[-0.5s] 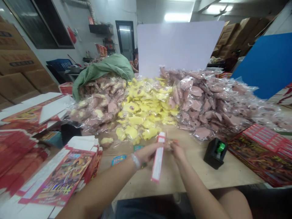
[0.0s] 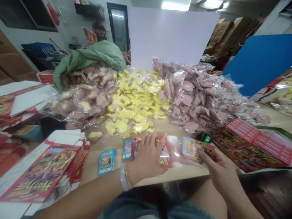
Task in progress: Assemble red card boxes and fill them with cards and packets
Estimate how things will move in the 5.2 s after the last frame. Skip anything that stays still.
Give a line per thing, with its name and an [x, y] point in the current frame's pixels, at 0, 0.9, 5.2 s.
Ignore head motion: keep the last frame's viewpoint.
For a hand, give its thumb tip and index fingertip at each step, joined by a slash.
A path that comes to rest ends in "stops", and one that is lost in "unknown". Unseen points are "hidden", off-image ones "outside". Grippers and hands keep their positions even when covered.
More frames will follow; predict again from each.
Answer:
small red card box: [153, 152] [189, 208] [265, 157]
left hand: [168, 167]/[166, 135] [180, 217]/[169, 169] unknown
right hand: [193, 152]/[191, 148] [212, 184]/[198, 172] [266, 158]/[281, 164]

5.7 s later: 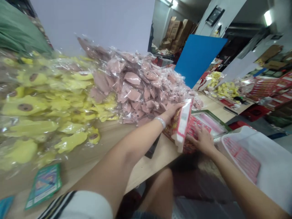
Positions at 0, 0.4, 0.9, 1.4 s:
small red card box: [182, 123] outside outside outside
left hand: [185, 106]/[185, 109] [118, 210]/[119, 185] outside outside
right hand: [188, 137]/[194, 127] [134, 213]/[128, 203] outside outside

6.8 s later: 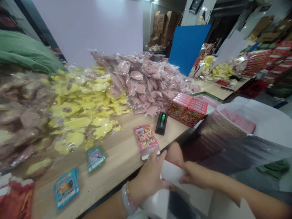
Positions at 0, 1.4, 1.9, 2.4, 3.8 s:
large red display carton with white interior: [187, 195] [186, 218] [188, 217] outside outside
left hand: [171, 189]/[166, 152] [164, 213]/[171, 166] [163, 206]/[172, 167] [162, 198]/[175, 170] [170, 208]/[167, 170]
right hand: [181, 183]/[172, 169] outside/[211, 212] unknown

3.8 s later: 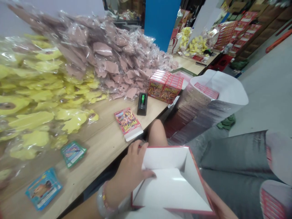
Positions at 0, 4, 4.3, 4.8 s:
blue trading card: hidden [34, 192] [43, 191] [36, 196]
left hand: [152, 172]/[147, 145] [41, 189]/[37, 181] [55, 199]/[49, 188] unknown
right hand: [206, 183]/[191, 174] [86, 160]/[79, 162] [71, 163]/[61, 162] [67, 164]/[69, 165]

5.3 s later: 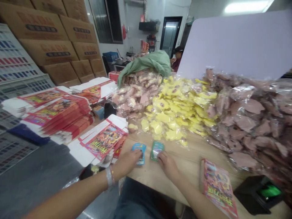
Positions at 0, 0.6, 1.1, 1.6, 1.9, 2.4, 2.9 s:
small red card box: [218, 187] [225, 188] [197, 161] [202, 170] [210, 182] outside outside
pink toy in clear packet: hidden [248, 156] [264, 158] [244, 185] hidden hidden hidden
left hand: [138, 157]/[143, 154] [228, 207]/[248, 213] [210, 183]/[213, 151] [217, 192]/[226, 161] [231, 211]/[225, 163] outside/[218, 214] outside/[195, 187]
right hand: [160, 155]/[158, 158] [260, 159]/[255, 154] [272, 159]/[267, 156] [245, 183]/[239, 176] [238, 188]/[225, 182] outside outside/[209, 218]

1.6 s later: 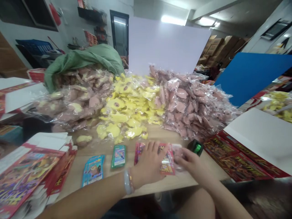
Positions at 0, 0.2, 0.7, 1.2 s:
small red card box: [155, 158] [158, 167] [179, 218] outside
left hand: [165, 172]/[167, 143] [171, 185]/[164, 146] outside/[162, 195] outside/[149, 178]
right hand: [177, 156]/[176, 151] [170, 165]/[165, 163] [196, 204]/[177, 196] [169, 214]/[158, 202]

